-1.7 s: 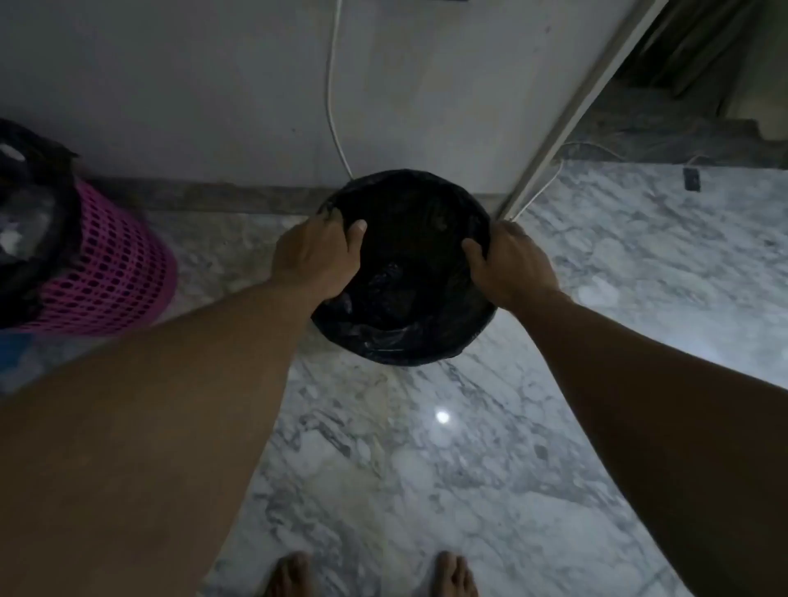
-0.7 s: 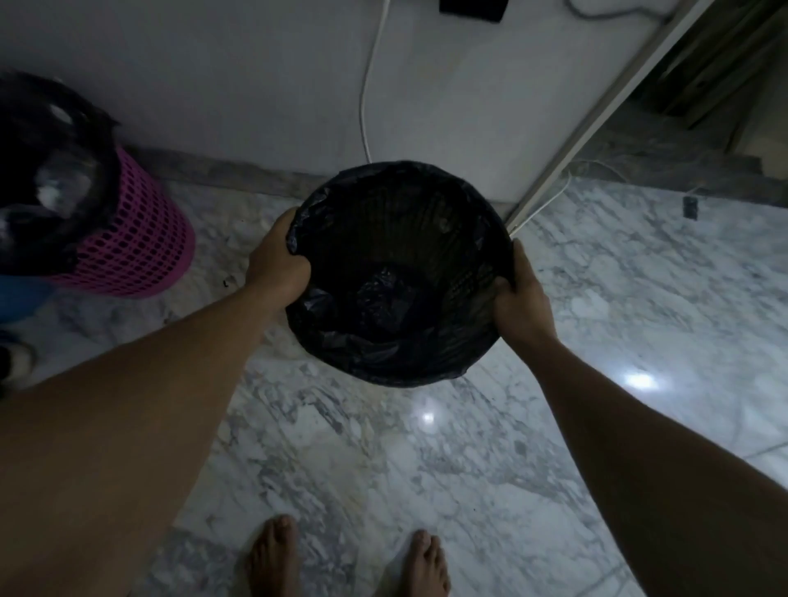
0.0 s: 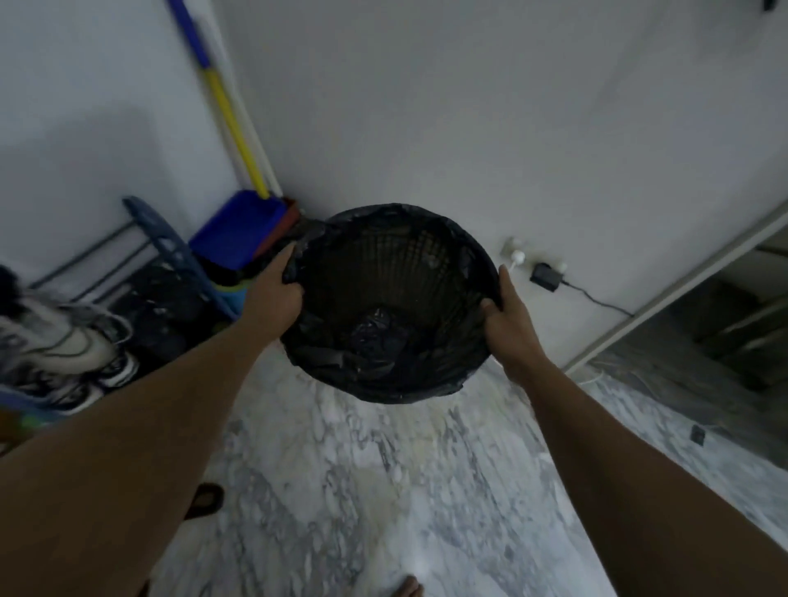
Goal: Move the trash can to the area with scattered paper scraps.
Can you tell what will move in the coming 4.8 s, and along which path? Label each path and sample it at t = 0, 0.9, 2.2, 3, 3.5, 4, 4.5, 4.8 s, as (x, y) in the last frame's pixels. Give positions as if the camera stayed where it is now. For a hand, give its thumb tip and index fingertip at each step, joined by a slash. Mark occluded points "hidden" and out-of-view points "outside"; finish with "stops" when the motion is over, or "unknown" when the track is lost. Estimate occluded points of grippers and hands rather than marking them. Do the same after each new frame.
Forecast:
black mesh trash can with liner: (390, 303) outside hidden hidden hidden hidden hidden hidden
right hand: (487, 297)/(503, 263) outside unknown

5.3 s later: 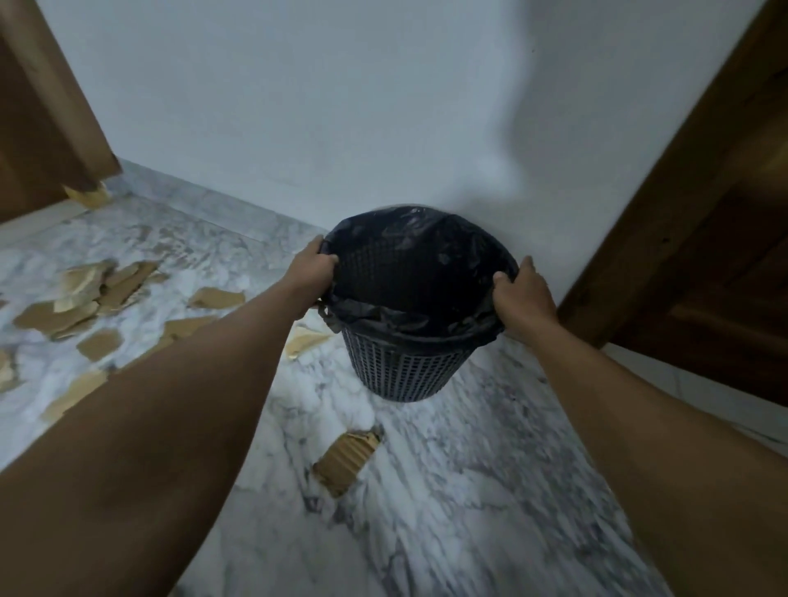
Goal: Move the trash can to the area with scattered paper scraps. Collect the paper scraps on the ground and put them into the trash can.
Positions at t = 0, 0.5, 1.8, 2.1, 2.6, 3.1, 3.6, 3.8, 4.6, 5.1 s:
black mesh trash can with liner: (416, 299) (395, 291) stops
bunch of brown cardboard scraps: (172, 338) (172, 338) (147, 400) (93, 440) (37, 473) (29, 490) (19, 511) (28, 516) (46, 499) (151, 303)
left hand: (331, 263)/(344, 249) (252, 323)/(250, 309) (145, 434)/(107, 414) (73, 479)/outside (52, 488)/outside (23, 511)/outside outside (3, 502)/outside outside (105, 252)/(101, 244)
right hand: (500, 271)/(531, 256) (356, 328)/(373, 277) (171, 369)/(188, 332) (109, 422)/(133, 376) (55, 432)/(87, 381) (27, 442)/(82, 397) (29, 481)/(59, 458) (35, 464)/(71, 440) (62, 453)/(77, 438) (177, 249)/(184, 237)

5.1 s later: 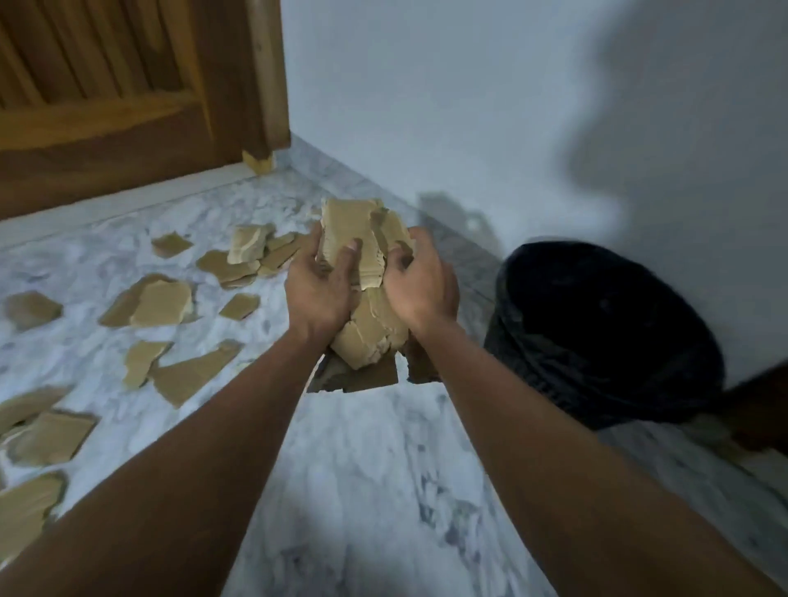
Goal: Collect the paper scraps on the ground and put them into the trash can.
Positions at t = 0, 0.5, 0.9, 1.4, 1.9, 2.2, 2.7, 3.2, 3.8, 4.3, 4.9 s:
bunch of brown cardboard scraps: (367, 289) (629, 245) (572, 333) hidden hidden hidden hidden hidden hidden hidden hidden
bunch of brown and cream cardboard scraps: (252, 254) (252, 254) (252, 254) (252, 254) (252, 254) (252, 252) (215, 288) (228, 339) (247, 408) (219, 430) (208, 470)
left hand: (354, 239)/(345, 228) (620, 202)/(603, 179) (554, 231)/(552, 222) (296, 300)/(277, 277) (256, 338)/(208, 316) (245, 331)/(195, 333) (234, 315)/(176, 280) (222, 356)/(188, 356) (216, 409)/(190, 382) (195, 511)/(156, 434) (187, 462)/(136, 470)
right hand: (402, 246)/(405, 235) (667, 200)/(680, 204) (650, 236)/(651, 237) (384, 253)/(396, 240) (315, 272)/(340, 253) (269, 239)/(299, 219) (222, 279)/(234, 253) (241, 343)/(237, 309) (234, 446)/(285, 379) (248, 417)/(301, 360) (219, 467)/(218, 431)

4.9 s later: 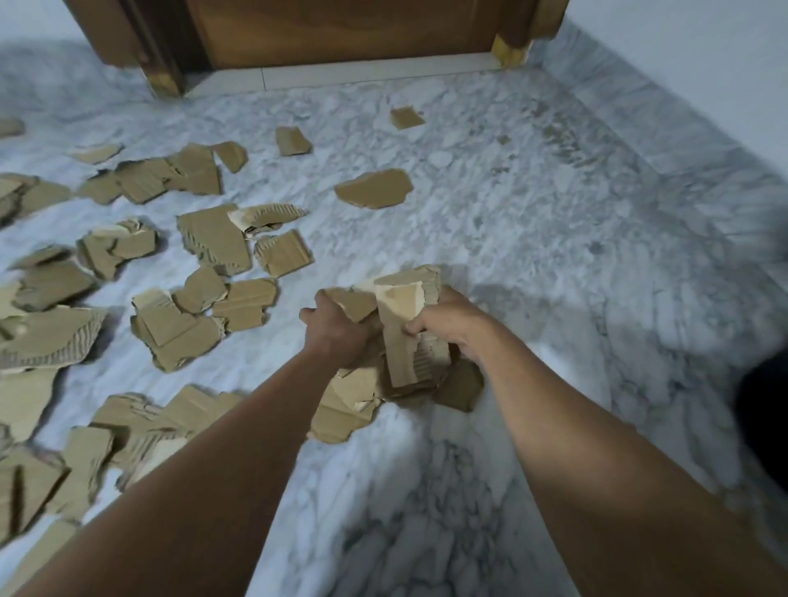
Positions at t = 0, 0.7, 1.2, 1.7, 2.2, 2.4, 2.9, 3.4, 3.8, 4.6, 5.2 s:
black mesh trash can with liner: (766, 418) (766, 418) (766, 418) (766, 418) outside outside (664, 177) (534, 160) (540, 151) stops
bunch of brown and cream cardboard scraps: (394, 332) (507, 324) hidden hidden outside outside outside outside outside hidden hidden
bunch of torn tan cardboard scraps: hidden hidden hidden hidden hidden hidden hidden hidden hidden (201, 442) (120, 473)
left hand: (383, 315)/(337, 303) (481, 310)/(412, 257) outside outside outside outside (610, 99)/(627, 53) (466, 93)/(453, 46) (389, 150)/(361, 145) (74, 501)/outside outside
right hand: (407, 334)/(410, 302) (523, 318)/(552, 250) outside outside outside outside outside (682, 120)/(684, 103) (608, 78)/(660, 9) (223, 412)/(255, 337) (73, 425)/(168, 347)

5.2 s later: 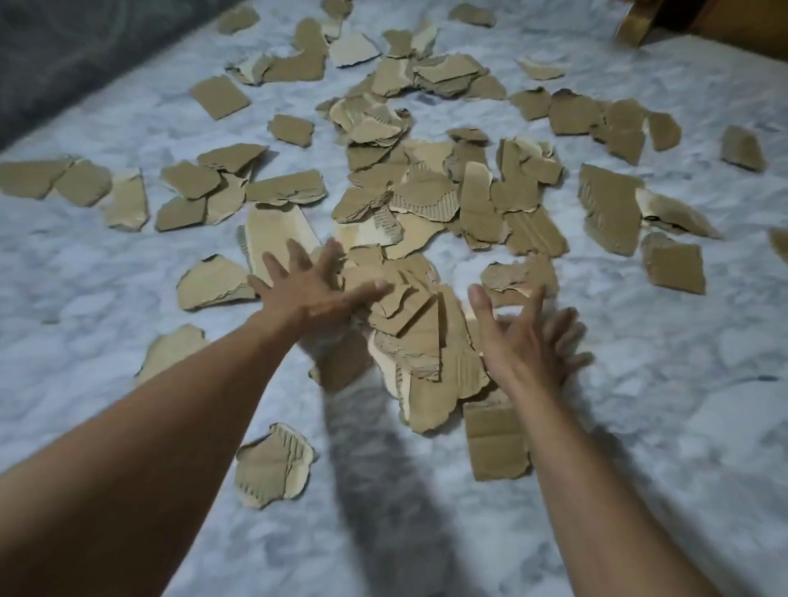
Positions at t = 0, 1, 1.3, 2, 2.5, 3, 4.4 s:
bunch of torn tan cardboard scraps: (406, 332) (389, 320) (435, 324) outside outside stops
left hand: (381, 280)/(330, 233) (388, 283)/(349, 279) (439, 272)/(404, 262) unknown
right hand: (468, 293)/(538, 279) (426, 300)/(443, 277) (467, 275)/(510, 272) unknown

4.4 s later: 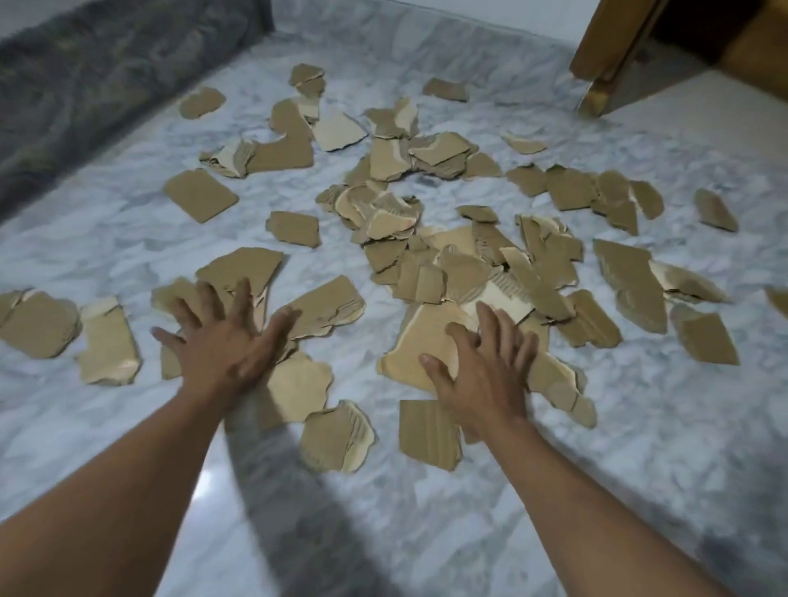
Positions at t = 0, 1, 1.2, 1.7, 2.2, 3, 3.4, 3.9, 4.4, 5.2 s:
large bunch of cardboard scraps: (412, 302) (429, 300) (415, 316) (484, 327) outside outside outside hidden hidden hidden
small bunch of flat cardboard scraps: hidden (466, 451) (466, 451) (466, 451) hidden hidden hidden (498, 442) (337, 405) (253, 304)
left hand: (284, 307)/(235, 277) (414, 296)/(382, 274) (407, 316)/(359, 286) (493, 319)/(467, 297) outside outside outside (431, 496)/(358, 410) (244, 430)/(205, 397) (136, 312)/(64, 271)
right hand: (430, 354)/(449, 335) (458, 298)/(499, 284) (445, 304)/(470, 289) (513, 325)/(530, 292) outside outside outside (524, 409)/(557, 363) (289, 426)/(308, 341) (213, 324)/(226, 249)

